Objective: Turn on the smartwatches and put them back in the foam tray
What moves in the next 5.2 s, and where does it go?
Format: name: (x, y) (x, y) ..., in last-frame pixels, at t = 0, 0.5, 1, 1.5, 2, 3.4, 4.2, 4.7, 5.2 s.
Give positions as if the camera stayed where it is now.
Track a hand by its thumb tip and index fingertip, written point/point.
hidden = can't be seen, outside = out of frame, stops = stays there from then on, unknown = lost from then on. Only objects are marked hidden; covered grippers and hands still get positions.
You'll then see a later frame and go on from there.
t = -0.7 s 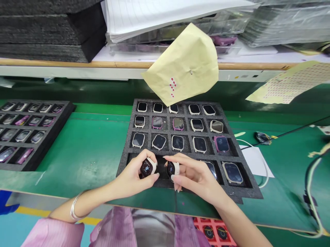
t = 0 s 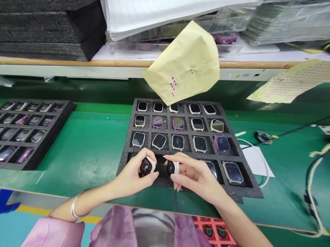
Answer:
silver smartwatch: (147, 166) (146, 167) (145, 167) (145, 165) (153, 159) (143, 165) (126, 176) (154, 154) (162, 143)
silver smartwatch: (173, 169) (173, 169) (175, 169) (175, 168) (180, 162) (162, 165) (161, 170) stops
silver smartwatch: hidden hidden hidden hidden hidden (180, 175) (180, 174) (202, 158) (194, 142)
left hand: (157, 172)/(154, 165) (155, 172)/(153, 166) (154, 173)/(152, 166) (155, 171)/(151, 164) (153, 162)/(159, 147) (147, 167)/(151, 152) (136, 188)/(135, 163) (167, 163)/(164, 146) (174, 148)/(169, 140)
right hand: (171, 176)/(164, 157) (172, 175)/(165, 158) (173, 174)/(165, 158) (175, 172)/(166, 155) (184, 158)/(173, 147) (164, 172)/(155, 154) (178, 171)/(178, 163) (199, 150)/(187, 136) (198, 141)/(179, 131)

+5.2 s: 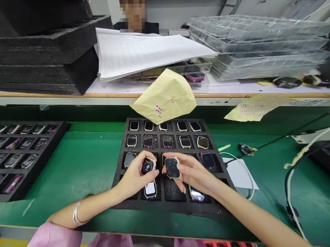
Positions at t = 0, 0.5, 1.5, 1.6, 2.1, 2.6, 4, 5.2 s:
silver smartwatch: (148, 165) (149, 169) (150, 171) (150, 172) (149, 171) (148, 172) (153, 166) (147, 170)
left hand: (160, 170)/(155, 162) (158, 174)/(156, 166) (157, 178)/(154, 171) (157, 180)/(155, 172) (157, 177)/(155, 171) (156, 178)/(154, 171) (152, 165)/(158, 157) (153, 174)/(153, 167)
right hand: (178, 165)/(163, 153) (177, 169)/(163, 157) (173, 176)/(161, 162) (172, 176)/(161, 163) (173, 178)/(161, 165) (173, 177)/(161, 165) (174, 167)/(165, 156) (173, 173)/(164, 159)

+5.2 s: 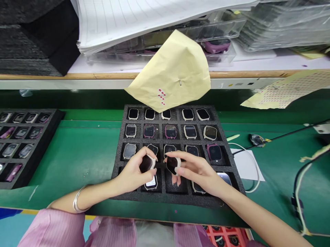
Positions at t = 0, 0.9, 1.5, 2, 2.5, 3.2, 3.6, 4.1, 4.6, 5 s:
silver smartwatch: (147, 163) (148, 164) (148, 167) (147, 167) (147, 167) (147, 167) (150, 166) (155, 163) (155, 164) (148, 164)
left hand: (154, 168)/(154, 161) (155, 170)/(154, 162) (154, 173)/(154, 165) (154, 173)/(153, 167) (154, 172)/(152, 166) (155, 173)/(153, 165) (160, 176)/(157, 163) (154, 167)/(163, 152) (157, 167)/(163, 152) (154, 169)/(154, 160)

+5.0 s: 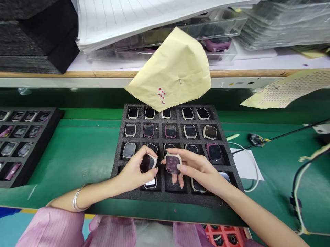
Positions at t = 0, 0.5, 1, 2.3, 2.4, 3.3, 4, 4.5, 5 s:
silver smartwatch: (148, 163) (148, 164) (147, 165) (146, 163) (145, 164) (143, 164) (155, 164) (154, 163) (147, 163)
silver smartwatch: (173, 164) (175, 167) (176, 169) (177, 169) (177, 170) (179, 170) (178, 164) (177, 164) (176, 169)
left hand: (154, 168)/(154, 159) (155, 170)/(154, 160) (152, 170)/(151, 161) (153, 169)/(151, 161) (152, 170)/(150, 163) (152, 169)/(147, 162) (155, 165)/(163, 155) (158, 167)/(162, 154) (151, 169)/(152, 160)
right hand: (178, 166)/(168, 150) (179, 173)/(167, 157) (178, 174)/(166, 158) (178, 175)/(167, 159) (178, 174)/(167, 160) (181, 175)/(172, 159) (178, 166)/(169, 152) (177, 164)/(169, 147) (180, 174)/(171, 161)

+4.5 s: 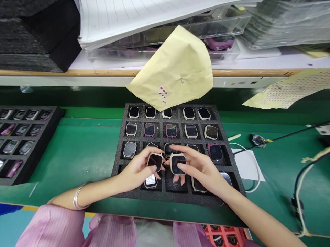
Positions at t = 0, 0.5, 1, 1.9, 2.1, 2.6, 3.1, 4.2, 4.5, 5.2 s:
silver smartwatch: (155, 163) (147, 163) (147, 164) (146, 163) (145, 162) (146, 162) (146, 163) (154, 160) (155, 161) (156, 162)
left hand: (159, 167)/(162, 154) (152, 168)/(153, 159) (152, 168)/(152, 162) (153, 168)/(151, 160) (152, 167)/(150, 159) (153, 165)/(152, 159) (151, 167)/(151, 161) (154, 163)/(159, 149) (155, 164)/(162, 151) (156, 165)/(163, 151)
right hand: (178, 164)/(170, 147) (181, 174)/(172, 161) (182, 173)/(169, 156) (185, 172)/(171, 156) (184, 172)/(170, 156) (182, 170)/(169, 155) (182, 171)/(169, 156) (181, 164)/(170, 148) (179, 165)/(170, 146) (175, 170)/(168, 150)

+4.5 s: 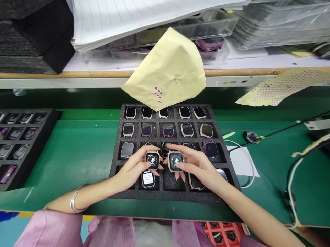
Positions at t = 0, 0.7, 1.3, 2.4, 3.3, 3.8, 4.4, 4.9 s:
silver smartwatch: (152, 160) (152, 161) (145, 175) (133, 179) (121, 184) stops
silver smartwatch: (176, 161) (175, 163) (172, 177) stops
silver smartwatch: (196, 182) (196, 182) (196, 182) (194, 182) (192, 162) (199, 161) (177, 155) (178, 156)
silver smartwatch: (127, 150) (127, 150) (127, 150) (127, 150) (131, 149) (140, 143) (150, 148) (150, 149)
left hand: (152, 163)/(159, 150) (153, 164)/(160, 150) (152, 172)/(156, 158) (139, 190)/(145, 162) (135, 149)/(131, 147) (145, 138)/(149, 127) (157, 150)/(159, 134) (155, 151)/(161, 136)
right hand: (176, 163)/(166, 145) (172, 168)/(165, 149) (179, 186)/(173, 169) (191, 181)/(196, 180) (198, 162)/(189, 145) (210, 161)/(191, 142) (184, 153)/(172, 141) (183, 156)/(173, 144)

